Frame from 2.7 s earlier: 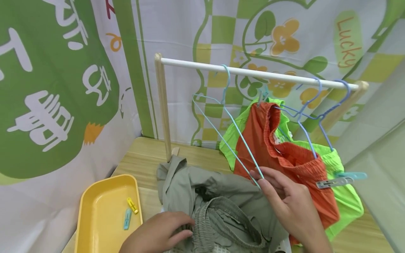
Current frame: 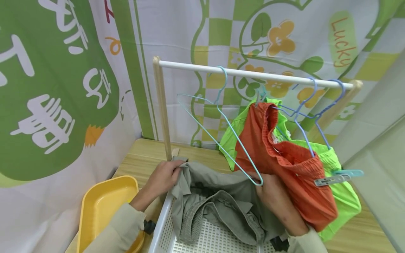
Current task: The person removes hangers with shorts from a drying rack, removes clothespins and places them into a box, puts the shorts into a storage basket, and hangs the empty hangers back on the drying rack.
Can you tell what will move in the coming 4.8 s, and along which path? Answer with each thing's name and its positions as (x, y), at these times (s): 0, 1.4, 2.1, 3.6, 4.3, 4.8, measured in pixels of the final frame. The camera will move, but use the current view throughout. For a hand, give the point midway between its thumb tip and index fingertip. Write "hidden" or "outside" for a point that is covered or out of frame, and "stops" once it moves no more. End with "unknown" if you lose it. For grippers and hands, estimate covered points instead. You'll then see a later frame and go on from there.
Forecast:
gray-green shorts: (221, 205) (224, 211) (221, 226) (221, 227) (221, 224) (221, 224)
left hand: (188, 164) (196, 223) (200, 198) (200, 230) (201, 224) (191, 203)
right hand: (254, 178) (266, 224) (260, 219) (246, 241) (252, 227) (339, 196)

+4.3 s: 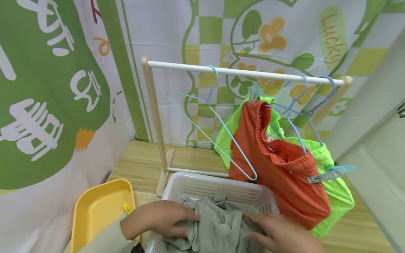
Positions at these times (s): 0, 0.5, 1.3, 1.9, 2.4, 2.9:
blue wire hanger: (289, 124) (289, 124) (288, 125) (295, 121) (302, 120) hidden
gray clothespin: (251, 95) (251, 95) (251, 95) (249, 93) (250, 86) hidden
gray clothespin: (325, 177) (325, 177) (325, 177) (343, 175) (356, 175) hidden
left hand: (197, 225) (185, 205) (176, 201) stops
right hand: (248, 226) (332, 193) (317, 188) (333, 182) (344, 186) unknown

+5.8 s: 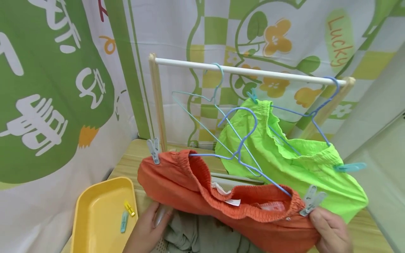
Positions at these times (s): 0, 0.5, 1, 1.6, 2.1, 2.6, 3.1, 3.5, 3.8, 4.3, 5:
orange shorts: (236, 209) (234, 213) (232, 217) (231, 219) (231, 216) stops
blue wire hanger: (243, 176) (238, 190) (234, 203) (233, 206) (235, 202) (236, 202) (235, 202) (234, 200) (234, 199) (234, 200) (233, 196)
gray clothespin: (159, 163) (165, 182) (170, 199) (170, 206) (169, 202) (168, 202) (166, 199) (152, 199) (132, 205) (126, 224) (130, 224)
gray clothespin: (320, 208) (313, 215) (308, 221) (306, 221) (305, 219) (305, 219) (304, 217) (302, 215) (302, 214) stops
left hand: (175, 198) (160, 190) (171, 186) (175, 197) (171, 204) (169, 203) (163, 203) (154, 198) (142, 204) (134, 219) (195, 207)

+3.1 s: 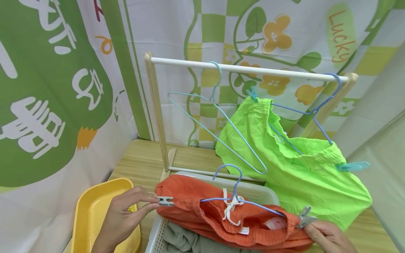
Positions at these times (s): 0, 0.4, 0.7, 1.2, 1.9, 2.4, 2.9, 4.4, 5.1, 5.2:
blue wire hanger: (236, 202) (235, 200) (235, 199) (235, 200) (233, 196) (232, 194) (233, 196) (233, 193) (235, 195) (236, 195)
gray clothespin: (165, 201) (151, 201) (131, 207) (126, 226) (128, 226) (132, 227) stops
gray clothespin: (306, 217) (304, 215) (304, 214) (303, 215) (302, 213) (303, 215) (306, 216) (301, 216) (245, 214) (233, 211)
left hand: (162, 205) (153, 200) (141, 206) (134, 221) (195, 209) (283, 222) (303, 222) (301, 219) (250, 216) (239, 212)
right hand: (305, 227) (303, 225) (303, 226) (302, 225) (304, 224) (303, 226) (299, 222) (298, 216) stops

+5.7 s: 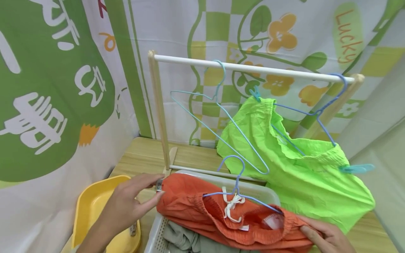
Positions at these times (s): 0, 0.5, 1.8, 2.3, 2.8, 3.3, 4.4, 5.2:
blue wire hanger: (237, 195) (237, 196) (237, 198) (236, 203) (240, 199) (231, 199) (213, 191) (213, 192)
gray clothespin: (159, 186) (115, 209) hidden hidden hidden hidden hidden hidden
left hand: (168, 185) (130, 208) (167, 205) (186, 209) (186, 201) (195, 203) (181, 190) (182, 192)
right hand: (298, 218) (298, 219) (299, 220) (302, 223) (303, 222) (299, 219) (316, 212) (307, 216)

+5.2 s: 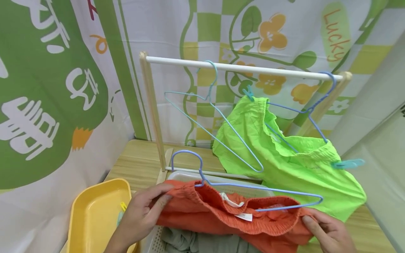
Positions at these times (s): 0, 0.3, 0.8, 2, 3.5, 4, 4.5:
orange shorts: (234, 216) (233, 217) (227, 217) (224, 217) stops
blue wire hanger: (209, 192) (211, 193) (220, 198) (245, 210) hidden hidden hidden
left hand: (178, 193) (180, 195) (184, 198) (194, 205) (179, 224) (183, 224) (170, 209)
right hand: (302, 213) (296, 215) (294, 211) (306, 216) unknown

